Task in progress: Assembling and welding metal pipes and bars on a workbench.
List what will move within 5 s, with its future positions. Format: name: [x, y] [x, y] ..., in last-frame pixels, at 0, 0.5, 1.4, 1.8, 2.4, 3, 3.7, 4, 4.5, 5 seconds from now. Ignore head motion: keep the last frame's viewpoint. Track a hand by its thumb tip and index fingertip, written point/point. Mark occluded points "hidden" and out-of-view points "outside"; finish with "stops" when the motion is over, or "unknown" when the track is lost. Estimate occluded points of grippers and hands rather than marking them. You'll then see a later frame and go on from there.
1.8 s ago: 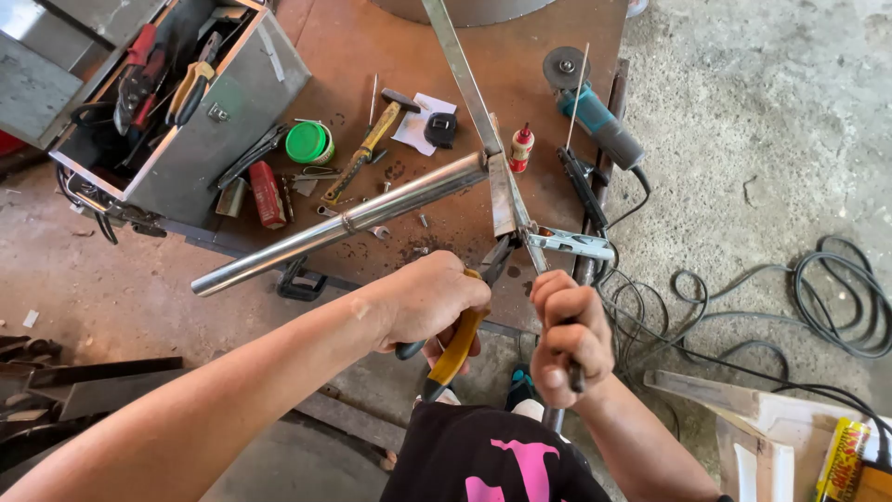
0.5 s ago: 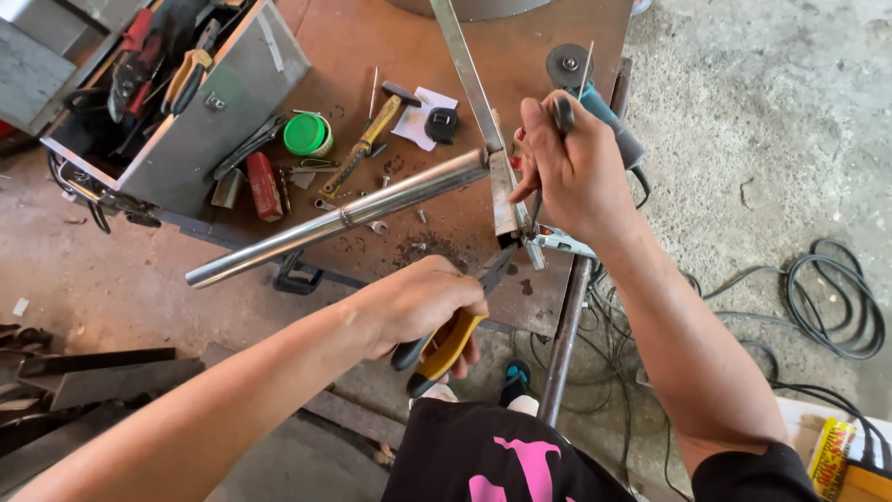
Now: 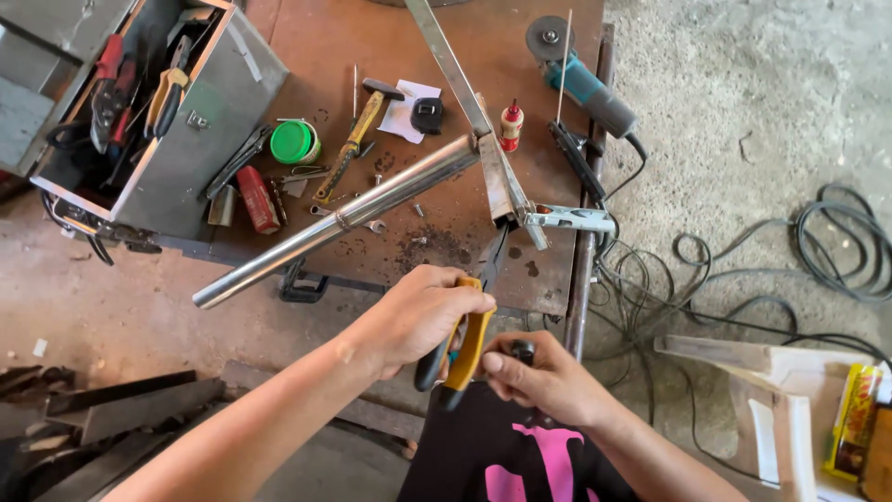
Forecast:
yellow and black long-nose pliers: [472, 310] [483, 292] [489, 305] [474, 306] [475, 306] [476, 303] [464, 305] [467, 311] [471, 312] [466, 324]
steel combination wrench: [523, 357] [505, 374] [505, 413] [599, 254] [577, 249] [578, 249] [596, 275] [564, 292] [564, 242] [552, 200]
left hand: [486, 297]/[482, 317] [485, 287]/[495, 302] [477, 316]/[503, 338] [458, 314]/[487, 323] [444, 306]/[447, 340] [456, 302]/[470, 339] [446, 308]/[450, 342] [459, 317]/[456, 356] [467, 320]/[464, 355] [445, 333]/[480, 347]
right hand: [490, 357]/[482, 373] [483, 328]/[468, 344] [493, 340]/[475, 364] [560, 227]/[551, 227] [536, 210]/[530, 210] [535, 215]/[529, 210] [659, 293]/[613, 293] [594, 334]/[566, 315] [547, 221]/[546, 246] [544, 166]/[546, 194]

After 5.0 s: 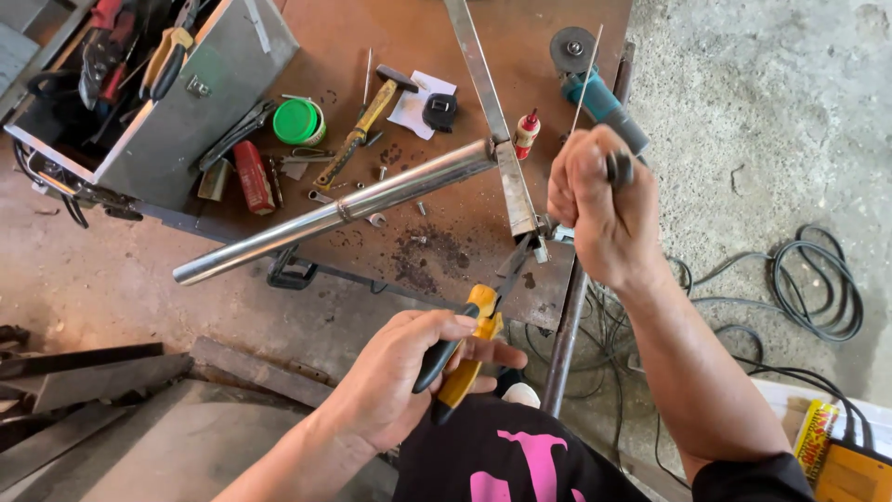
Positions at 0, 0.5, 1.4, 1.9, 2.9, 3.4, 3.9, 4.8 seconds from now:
yellow and black long-nose pliers: [481, 314] [493, 299] [505, 293] [506, 297] [503, 306] stops
steel combination wrench: [588, 192] [608, 240] [597, 246] [599, 236] [551, 194] [529, 155] [533, 224] [515, 171]
left hand: [458, 320]/[492, 338] [476, 289]/[512, 296] [493, 286]/[507, 311] [502, 302]/[492, 337] [506, 312]/[485, 347] [494, 313]/[476, 353] [491, 312]/[472, 356] [496, 310]/[480, 349]
right hand: [589, 155]/[580, 186] [640, 238]/[606, 244] [611, 230]/[584, 246] [600, 223]/[585, 234] [563, 151]/[539, 199] [507, 23]/[498, 74] [531, 196]/[523, 194] [476, 144]/[481, 108]

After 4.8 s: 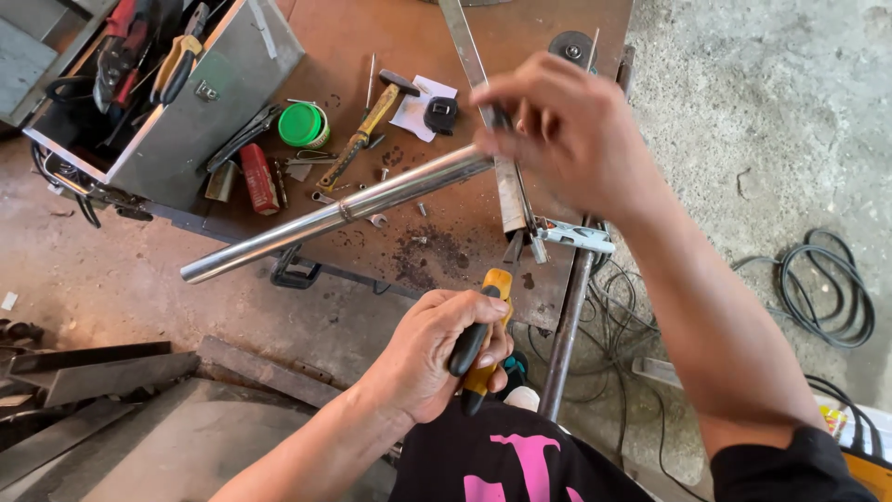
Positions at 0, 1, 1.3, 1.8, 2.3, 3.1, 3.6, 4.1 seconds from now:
yellow and black long-nose pliers: [496, 296] [488, 302] [487, 305] [494, 305] [499, 310] [444, 316] [494, 310] [500, 306]
steel combination wrench: [516, 167] [538, 212] [556, 185] [565, 228] [564, 222] [539, 348] [573, 283] [544, 252]
left hand: [495, 302]/[478, 341] [487, 296]/[476, 333] [478, 292]/[484, 317] [471, 295]/[485, 314] [472, 299]/[477, 339] [446, 338]/[461, 345] [500, 332]/[515, 343] [500, 337]/[507, 348]
right hand: [477, 140]/[482, 106] [525, 173]/[523, 186] [554, 141]/[545, 152] [565, 211]/[550, 233] [536, 214]/[544, 224] [540, 361]/[528, 372] [576, 295]/[563, 299] [545, 273]/[526, 275]

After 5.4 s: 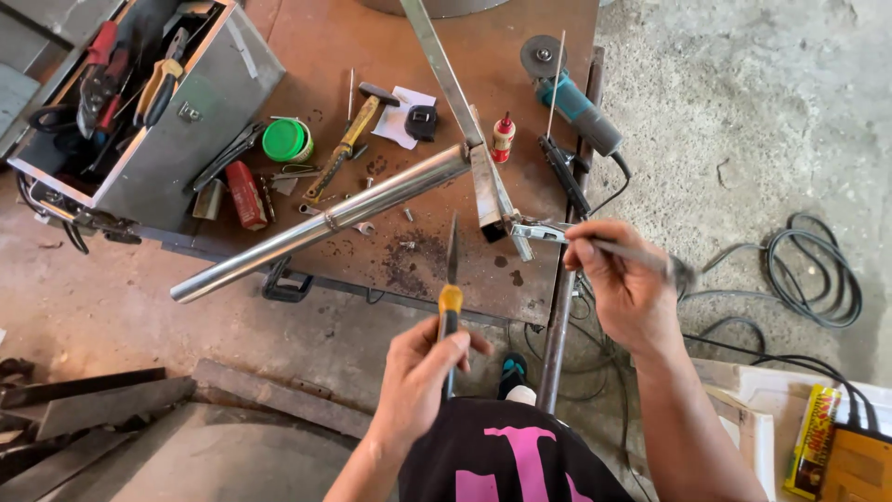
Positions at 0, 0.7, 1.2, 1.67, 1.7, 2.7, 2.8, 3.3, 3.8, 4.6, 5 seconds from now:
yellow and black long-nose pliers: [450, 301] [469, 253] [435, 243] [435, 243] [435, 243] [435, 243] [435, 243] [435, 243] [435, 243] [435, 243] [447, 230]
steel combination wrench: [602, 245] [560, 294] [543, 284] [540, 253] [540, 245] [517, 160] [518, 221] [539, 266] [544, 273] [580, 295] [601, 300]
left hand: [459, 340]/[471, 345] [475, 213]/[475, 238] [492, 159]/[498, 171] [497, 159]/[502, 174] [497, 159]/[501, 172] [489, 158]/[492, 169] [486, 156]/[495, 171] [489, 158]/[495, 169] [491, 154]/[497, 163] [489, 262]/[467, 262] [488, 260]/[476, 251]
right hand: [581, 246]/[573, 237] [560, 302]/[556, 275] [538, 289]/[530, 266] [526, 237]/[525, 239] [523, 229]/[526, 236] [495, 142]/[517, 184] [492, 209]/[515, 221] [530, 260]/[525, 255] [541, 268]/[534, 257] [632, 312]/[589, 295] [636, 328]/[611, 300]

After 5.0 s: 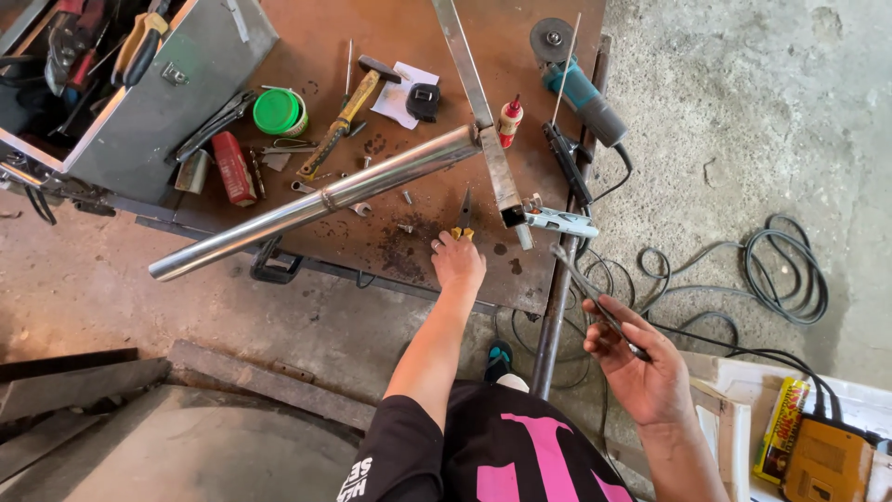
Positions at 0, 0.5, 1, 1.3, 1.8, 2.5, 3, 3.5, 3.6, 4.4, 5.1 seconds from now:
yellow and black long-nose pliers: [463, 230] [497, 334] [510, 330] [503, 320] [503, 299] [517, 287] [512, 261] [503, 252] [501, 253] [493, 255] [485, 254]
steel combination wrench: [596, 300] [592, 304] [573, 314] [575, 314] [580, 310] [551, 267] [524, 257] [529, 259] [537, 264] [551, 254] [543, 247]
left hand: [474, 254]/[462, 244] [463, 356]/[490, 334] [472, 326]/[503, 321] [460, 301]/[489, 315] [460, 274]/[490, 295] [485, 282]/[491, 302] [481, 280]/[501, 298] stops
right hand: [631, 328]/[605, 299] [595, 330]/[587, 320] [552, 357]/[552, 356] [553, 358]/[554, 356] [553, 354]/[557, 354] [552, 273]/[535, 257] [530, 272]/[508, 257] [530, 270]/[513, 257] [534, 271]/[517, 259] [552, 268]/[549, 237] [542, 259]/[542, 231]

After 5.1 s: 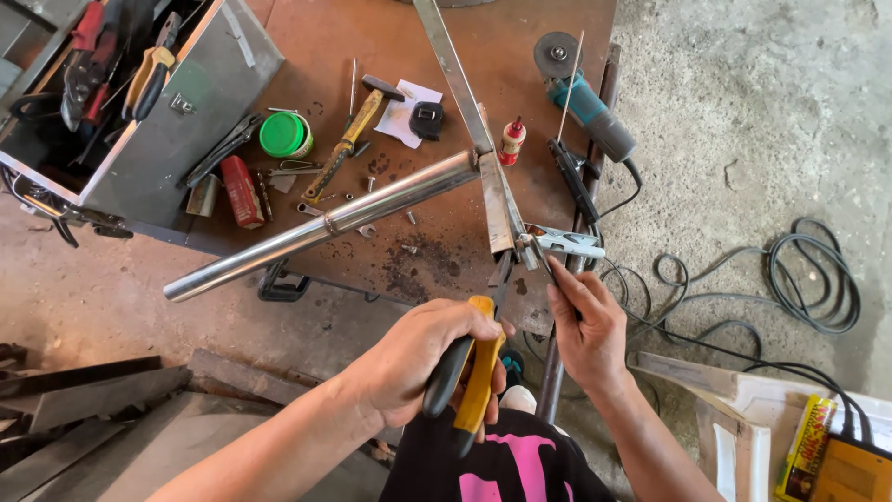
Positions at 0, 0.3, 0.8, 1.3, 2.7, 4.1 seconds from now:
steel combination wrench: [553, 279] [547, 281] [542, 271] [531, 251] [531, 247] [578, 278]
right hand: [552, 290]/[552, 262] [544, 291]/[544, 263] [531, 273]/[536, 274] [521, 238]/[534, 251] [533, 247]/[527, 215] [565, 287]/[561, 252]

